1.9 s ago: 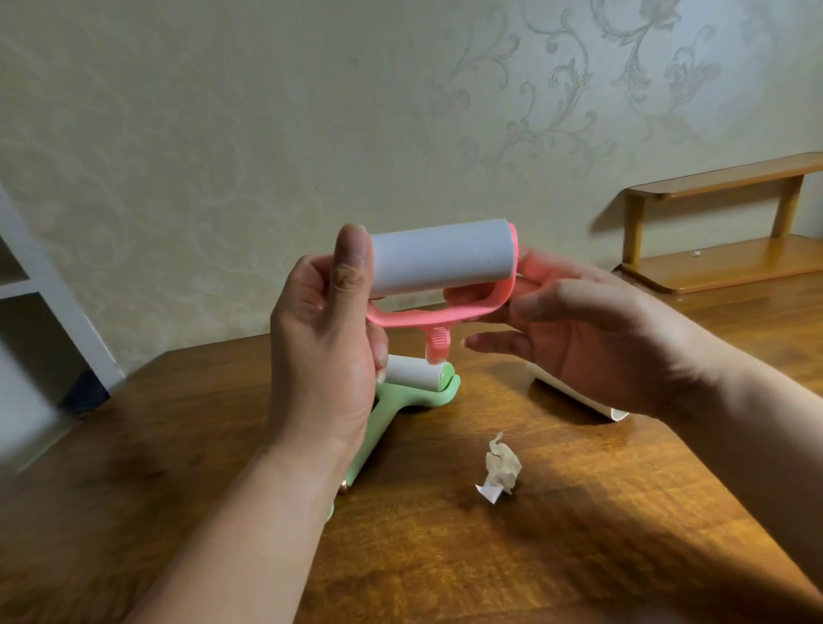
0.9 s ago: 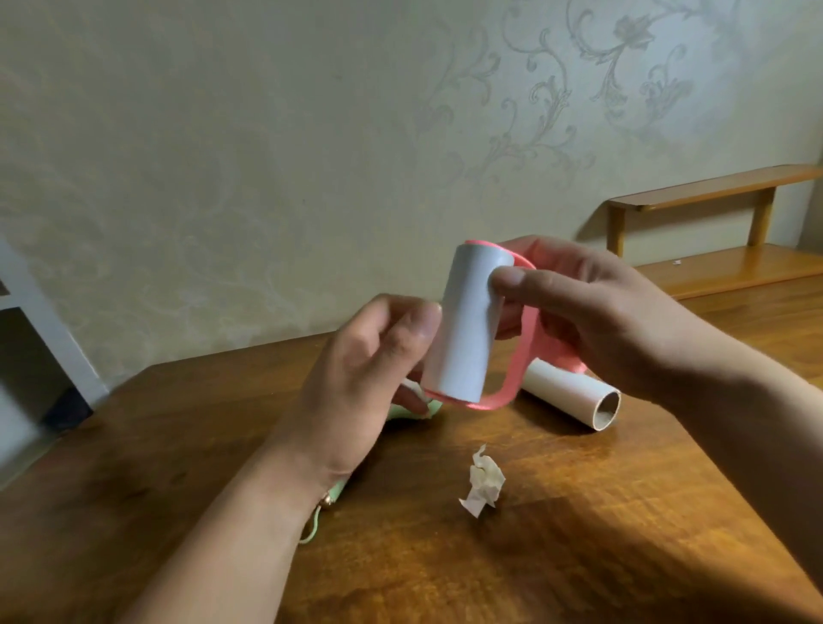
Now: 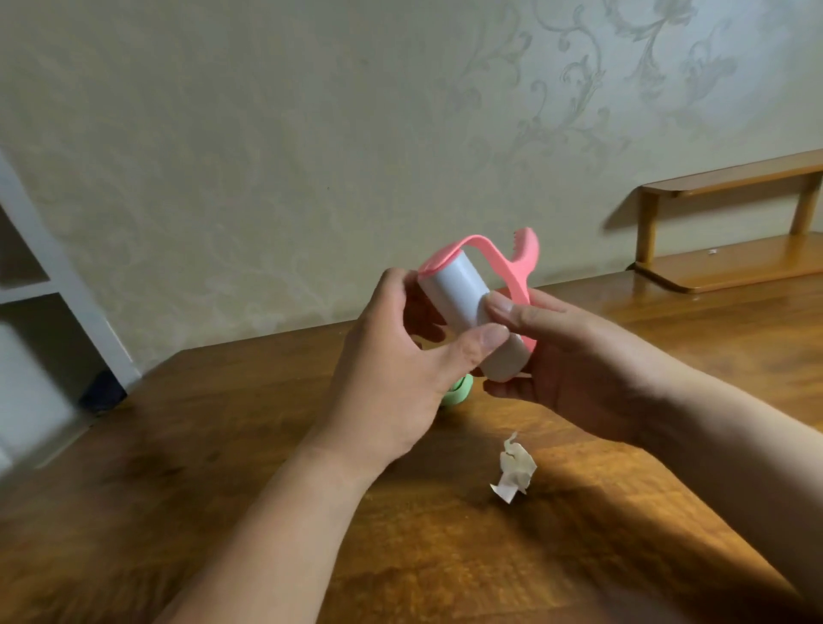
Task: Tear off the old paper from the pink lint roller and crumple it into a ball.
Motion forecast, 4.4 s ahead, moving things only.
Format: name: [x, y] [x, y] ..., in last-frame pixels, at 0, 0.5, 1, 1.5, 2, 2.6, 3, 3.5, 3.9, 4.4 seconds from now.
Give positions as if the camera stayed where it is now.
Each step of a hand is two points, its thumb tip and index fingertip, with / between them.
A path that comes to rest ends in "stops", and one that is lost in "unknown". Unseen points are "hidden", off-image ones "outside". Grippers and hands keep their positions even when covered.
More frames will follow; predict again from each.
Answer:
pink lint roller: [486, 299] [495, 302] [499, 306] [500, 292] [500, 291] [497, 286] [493, 297] [481, 311] [486, 318] [479, 331]
used white lint roller sheet: [469, 306] [477, 320] [476, 323] [476, 310] [466, 304] [472, 306] [461, 303] [455, 311] [458, 328] [457, 330]
left hand: [501, 321]/[448, 281] [429, 291]/[433, 276] [431, 303]/[434, 293] [402, 278]/[410, 277] [405, 301]/[426, 311] [408, 312]/[423, 323] [393, 316]/[401, 323] [437, 303]/[439, 308] [429, 280]/[420, 314] [429, 290]/[433, 318]
right hand: [489, 308]/[457, 311] [494, 318]/[469, 315] [480, 326]/[480, 326] [486, 308]/[486, 308] [479, 317]/[492, 300] [471, 327]/[492, 299] [486, 296]/[483, 299] [477, 302]/[466, 326] [485, 300]/[469, 321] [461, 328]/[476, 364]

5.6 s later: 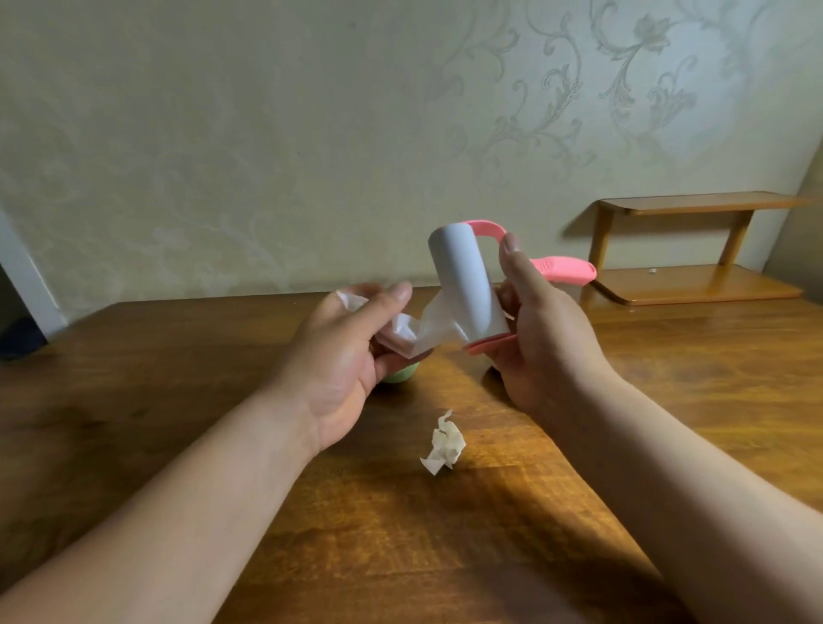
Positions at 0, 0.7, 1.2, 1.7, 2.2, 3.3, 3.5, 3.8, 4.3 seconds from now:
pink lint roller: [481, 283] [532, 252] [514, 270] [486, 295] [454, 324] [412, 399] stops
used white lint roller sheet: [411, 331] [423, 331] [474, 481] [472, 464] [494, 478] [365, 362] [369, 362] [404, 313] [447, 316]
left hand: [415, 288]/[399, 296] [392, 336]/[399, 305] [479, 424]/[496, 404] [480, 420]/[490, 414] [475, 434]/[480, 452] [367, 305]/[393, 313] [370, 325]/[391, 326] [398, 313]/[448, 315] [446, 306]/[430, 291]
right hand: [500, 239]/[473, 284] [554, 214]/[545, 257] [529, 227]/[519, 271] [494, 250]/[489, 293] [454, 276]/[460, 316] [373, 372]/[370, 311] [371, 398]/[366, 349] [405, 342]/[400, 296] [449, 325]/[414, 277]

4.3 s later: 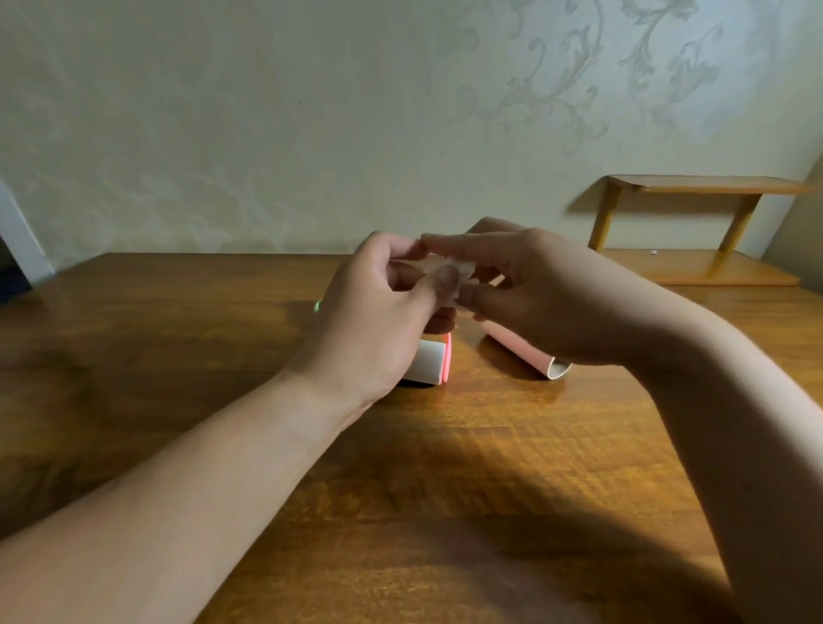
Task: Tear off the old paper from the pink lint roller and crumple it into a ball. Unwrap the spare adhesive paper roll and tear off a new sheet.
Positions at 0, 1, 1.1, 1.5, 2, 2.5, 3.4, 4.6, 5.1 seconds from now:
used white lint roller sheet: [450, 273] [491, 367] stops
spare white adhesive paper roll: [527, 351] [539, 303] [537, 271] [494, 244] [474, 199] [472, 211] [470, 226] [455, 212] [453, 225]
left hand: [449, 265]/[433, 250] [492, 334]/[458, 364] [466, 299]/[450, 335] [460, 250]/[445, 211] [462, 258]/[421, 235] [425, 242]/[457, 277] [416, 234]/[425, 252] [397, 212]/[408, 240] [395, 212]/[409, 233]
right hand: [451, 284]/[417, 233] [524, 289]/[534, 303] [533, 259]/[533, 270] [510, 248]/[459, 262] [516, 220]/[478, 174] [474, 243]/[438, 223] [436, 275]/[438, 226] [424, 271]/[436, 202] [424, 272]/[437, 209]

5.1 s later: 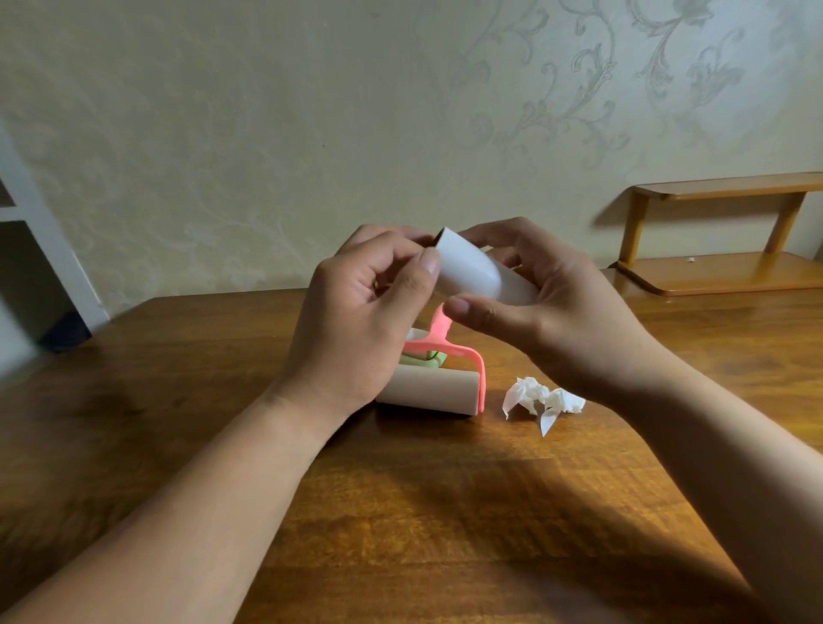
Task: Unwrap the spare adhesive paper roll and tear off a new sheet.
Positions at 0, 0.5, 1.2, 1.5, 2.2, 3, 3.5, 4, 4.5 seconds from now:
spare white adhesive paper roll: [484, 275] [483, 274] [479, 269] [482, 266] [479, 298] [521, 281] [526, 291] [534, 289] [546, 283]
fresh white adhesive sheet: hidden hidden [427, 272] [440, 233] [440, 273] [447, 273] [443, 282] [443, 301] [462, 313]
left hand: [421, 252]/[436, 268] [437, 275]/[431, 261] [405, 268]/[402, 280] [406, 220]/[420, 259] [422, 268]/[421, 298] [400, 263]/[417, 287] [383, 262]/[393, 284] [373, 252]/[383, 268] [421, 281]/[404, 277]
right hand: [454, 307]/[462, 242] [453, 305]/[475, 244] [457, 279]/[477, 245] [469, 260]/[480, 240] [429, 312]/[432, 308] [502, 254]/[463, 267] [519, 255]/[480, 273] [525, 251]/[487, 273] [527, 253]/[497, 265]

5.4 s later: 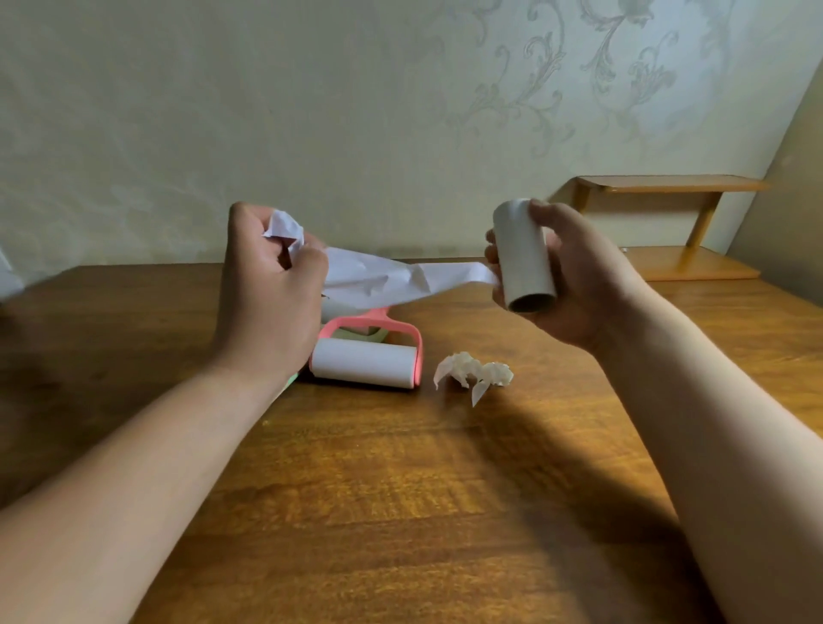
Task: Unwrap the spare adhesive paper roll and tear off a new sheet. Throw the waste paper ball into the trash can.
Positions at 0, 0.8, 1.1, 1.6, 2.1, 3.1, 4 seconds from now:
small crumpled off-white paper wad: [495, 374] [495, 374] [454, 341] hidden hidden hidden hidden
spare white adhesive paper roll: [523, 255] [472, 332] [472, 332] [472, 332] [472, 332] hidden hidden
fresh white adhesive sheet: [379, 277] [382, 273] [392, 275] [406, 249] [333, 299] hidden outside
left hand: [310, 243]/[294, 237] [307, 244]/[290, 239] [285, 227]/[297, 252] [392, 256]/[375, 256] [327, 291]/[350, 298] unknown
right hand: [526, 205]/[491, 235] [451, 297]/[456, 298] [446, 349]/[445, 342] [417, 274]/[372, 279] [331, 295]/[337, 312] unknown

